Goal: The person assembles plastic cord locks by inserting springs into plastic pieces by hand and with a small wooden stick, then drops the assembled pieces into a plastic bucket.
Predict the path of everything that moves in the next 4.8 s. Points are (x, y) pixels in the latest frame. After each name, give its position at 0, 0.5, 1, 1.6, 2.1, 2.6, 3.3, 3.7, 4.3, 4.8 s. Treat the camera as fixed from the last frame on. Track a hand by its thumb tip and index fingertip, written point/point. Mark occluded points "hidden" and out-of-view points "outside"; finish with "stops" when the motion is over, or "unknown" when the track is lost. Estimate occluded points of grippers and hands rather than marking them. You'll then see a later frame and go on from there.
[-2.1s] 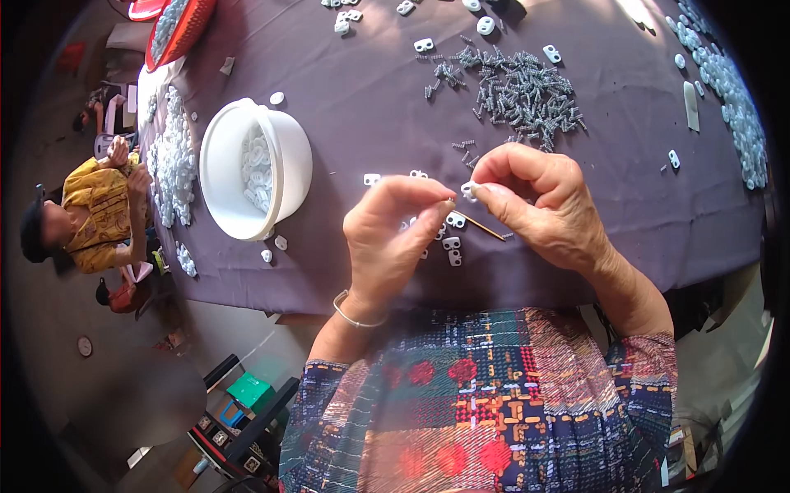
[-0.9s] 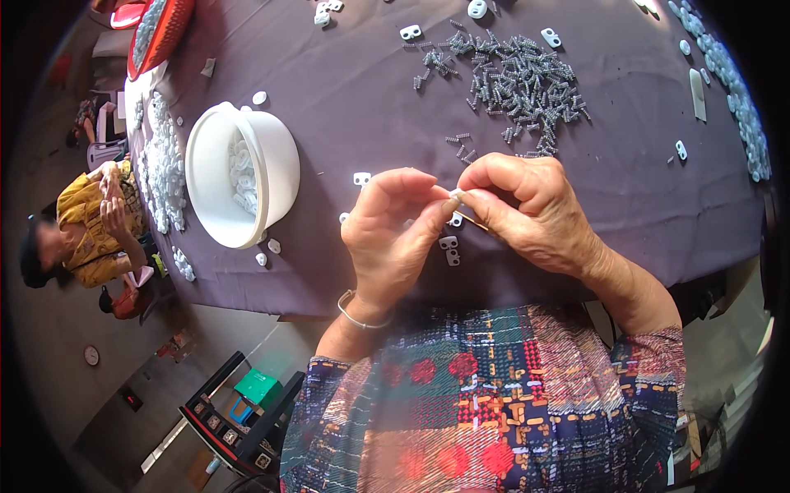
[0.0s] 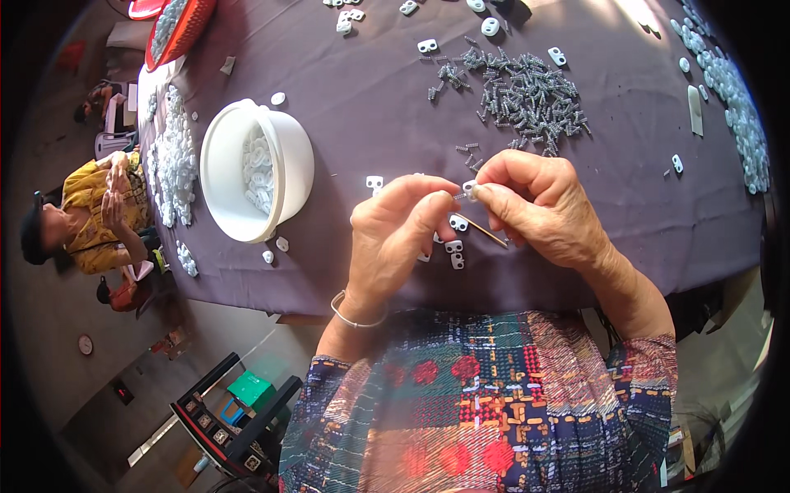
white two-hole cord lock insert: (470, 190) (469, 191) (482, 170) (474, 181) (469, 193) (469, 194) (465, 203) stops
white oval cord lock shell: hidden hidden (421, 197) (426, 196) (439, 199) (441, 203) (447, 210) (453, 212) stops
small metal spring: (459, 197) (465, 188) (470, 177) (463, 188) (457, 200) (459, 202) (459, 208) hidden hidden hidden
left hand: (447, 198)/(451, 185) (465, 200)/(462, 202) (369, 194)/(362, 185) (427, 206)/(422, 188) (428, 204)/(432, 185) (428, 201)/(436, 184) (435, 211)/(439, 198) (445, 210)/(446, 200) (449, 215)/(444, 203) (452, 216)/(446, 204)
right hand: (481, 191)/(481, 203) (479, 192)/(480, 198) (489, 173)/(488, 180) (480, 180)/(479, 184) (477, 194)/(477, 197) (477, 194)/(477, 197) (475, 205)/(475, 208) (475, 208)/(476, 215) stops

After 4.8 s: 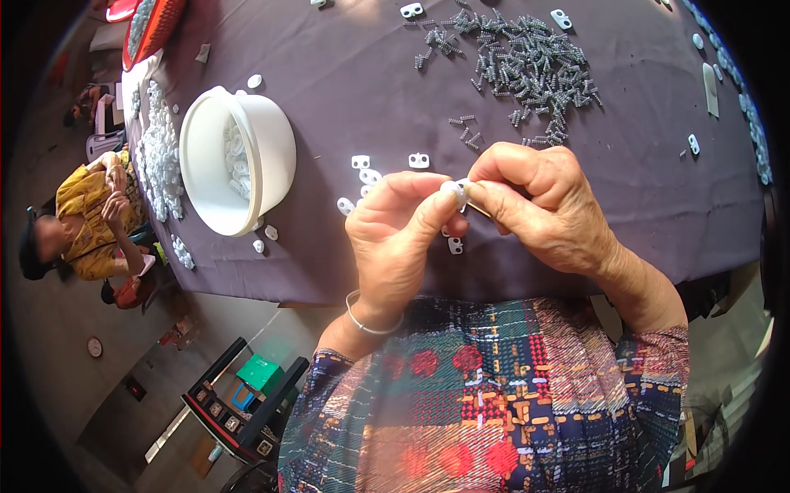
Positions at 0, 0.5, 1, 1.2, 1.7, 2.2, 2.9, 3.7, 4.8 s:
white two-hole cord lock insert: (463, 187) (463, 184) (464, 181) (469, 183) (473, 199) (468, 208) (405, 198) hidden hidden
white oval cord lock shell: (453, 195) (455, 187) (457, 183) (464, 185) (470, 199) (466, 208) (399, 200) hidden hidden
white oval cord lock shell: hidden hidden hidden hidden hidden hidden hidden (421, 201) (391, 128)
left hand: (449, 196)/(443, 183) (449, 189)/(447, 174) (440, 183)/(437, 176) (448, 185)/(447, 179) (450, 197)/(459, 190) (453, 207)/(458, 202) (387, 201)/(388, 192) (416, 209)/(404, 191) (402, 129)/(391, 109)
right hand: (473, 187)/(478, 194) (474, 185)/(475, 194) (471, 197)/(472, 173) (480, 204)/(480, 176) (480, 211)/(486, 195) (474, 220)/(476, 196) (460, 241)/(470, 186) (481, 174)/(471, 160) (472, 209)/(476, 204)

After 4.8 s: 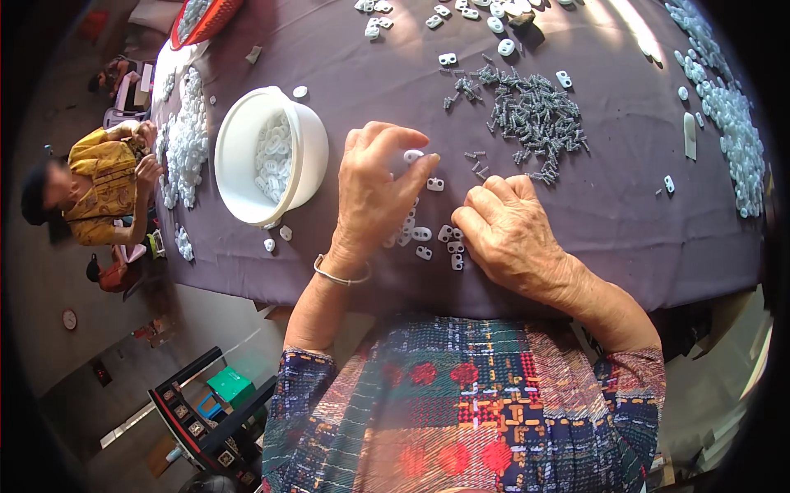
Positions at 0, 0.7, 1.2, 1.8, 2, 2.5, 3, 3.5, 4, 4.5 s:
white two-hole cord lock insert: hidden (464, 207) (476, 184) (475, 188) (474, 193) (471, 197) (477, 188) stops
left hand: (421, 158)/(415, 140) (445, 159)/(440, 149) (462, 196)/(453, 175) (468, 201)/(453, 172) (468, 203)/(451, 174) (460, 209)/(450, 184) (460, 201)/(459, 190) (469, 199)/(464, 201) (454, 187)/(464, 195) (474, 197)/(469, 198)
right hand: (473, 234)/(476, 229) (479, 206)/(473, 199) (488, 186)/(480, 185) (484, 193)/(484, 192) (485, 197)/(480, 195) (482, 199)/(477, 200) (486, 190)/(482, 195) stops

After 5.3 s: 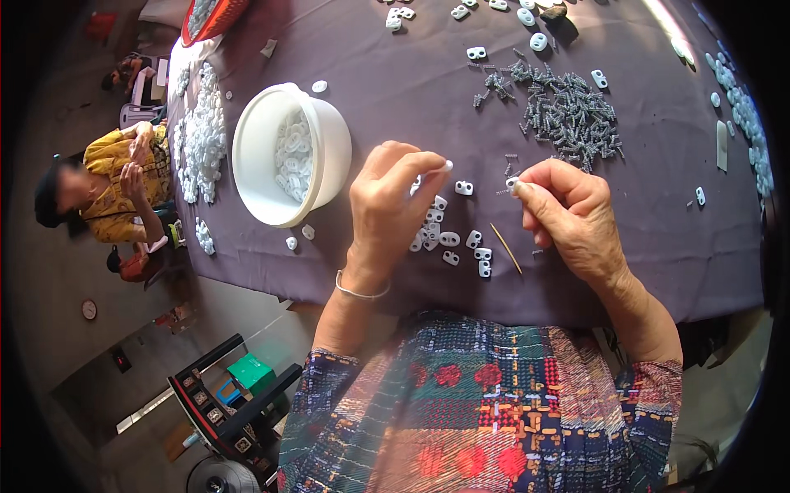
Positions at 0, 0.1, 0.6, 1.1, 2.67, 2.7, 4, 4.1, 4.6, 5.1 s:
white two-hole cord lock insert: (512, 185) (515, 183) (512, 185) (513, 184) (518, 186) (519, 185) (511, 199) (510, 200) (507, 202) (504, 206)
white oval cord lock shell: (447, 165) (451, 156) (449, 166) (447, 186) (432, 158) (436, 161) (493, 205) (494, 207) (494, 210) (500, 210)
small metal spring: (501, 192) (504, 189) (501, 192) (502, 190) (507, 192) (508, 191) (503, 205) (503, 207) (500, 209) hidden
left hand: (444, 173)/(438, 161) (439, 164)/(436, 153) (441, 173)/(437, 156) (443, 188)/(441, 168) (429, 162)/(420, 156) (432, 163)/(422, 158) (478, 207)/(474, 195) (477, 209)/(473, 197) (480, 212)/(475, 201) (484, 213)/(480, 202)
right hand: (520, 188)/(515, 193) (520, 188)/(517, 193) (517, 187)/(515, 192) (519, 186)/(517, 192) (527, 183)/(521, 191) (528, 183)/(522, 191) (520, 199)/(518, 205) (519, 200)/(516, 205) (516, 205)/(514, 208) (514, 207)/(508, 214)

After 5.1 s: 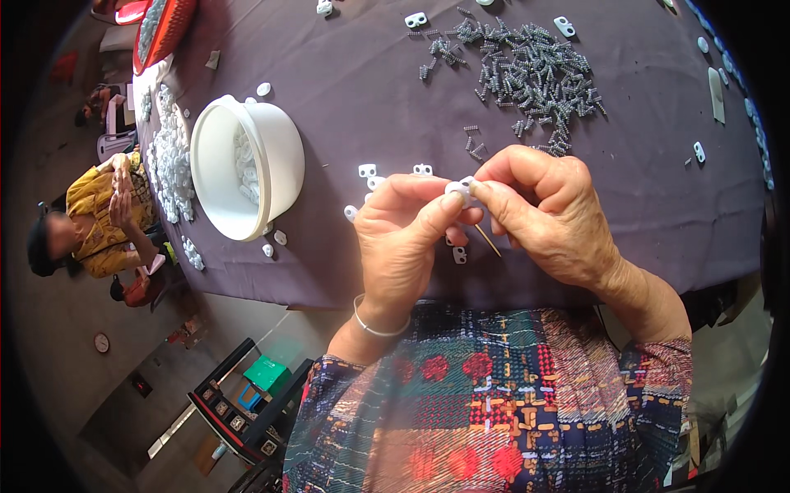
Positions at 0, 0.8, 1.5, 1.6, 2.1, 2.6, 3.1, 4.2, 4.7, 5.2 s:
white two-hole cord lock insert: (469, 185) (466, 192) (468, 188) (469, 185) (469, 180) (475, 197) (474, 210) (472, 223) (345, 214) hidden
white oval cord lock shell: (458, 194) (455, 199) (460, 193) (460, 190) (461, 185) (471, 199) (471, 210) (470, 220) (339, 215) hidden
left hand: (448, 196)/(442, 184) (451, 201)/(442, 195) (457, 199)/(449, 191) (456, 195)/(449, 188) (446, 185)/(442, 179) (450, 193)/(455, 188) (460, 209)/(465, 206) (461, 216)/(465, 213) (325, 209)/(327, 204) (367, 188)/(354, 173)
right hand: (480, 185)/(476, 193) (477, 189)/(477, 201) (480, 186)/(475, 198) (480, 184)/(476, 196) (476, 200)/(478, 166) (481, 215)/(496, 196) (480, 227)/(492, 209) (476, 234)/(492, 222) (493, 195)/(480, 157) (495, 173)/(479, 151)

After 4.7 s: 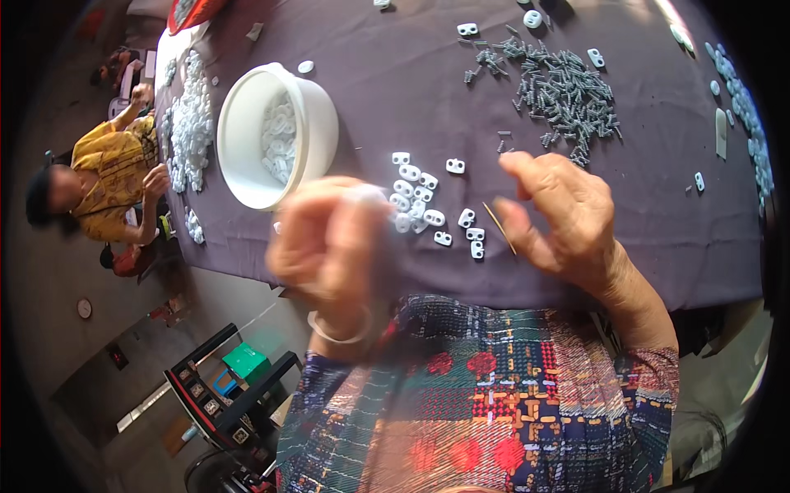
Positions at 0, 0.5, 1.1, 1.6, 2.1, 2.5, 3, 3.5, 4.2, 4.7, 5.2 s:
white two-hole cord lock insert: (456, 165) (456, 165) (494, 152) (529, 142) (538, 135) (507, 173) (499, 181) (497, 183) (489, 184) (493, 179) (498, 175)
left hand: (356, 189)/(357, 185) (390, 179)/(382, 161) (461, 168)/(454, 160) (494, 142)/(496, 135) (492, 164)/(490, 151) (478, 176)/(476, 165) (487, 193)/(477, 162) (485, 194)/(472, 168) (484, 193)/(470, 172) (488, 190)/(474, 163) (483, 185)/(482, 178)
right hand: (514, 198)/(509, 160) (517, 178)/(508, 154) (511, 181)/(506, 156) (541, 138)/(536, 132) (549, 136)/(547, 133) (515, 169)/(514, 168) (508, 180)/(509, 182) (508, 182)/(510, 182) (501, 186)/(500, 189) (503, 179)/(501, 182) (508, 175)/(505, 181)

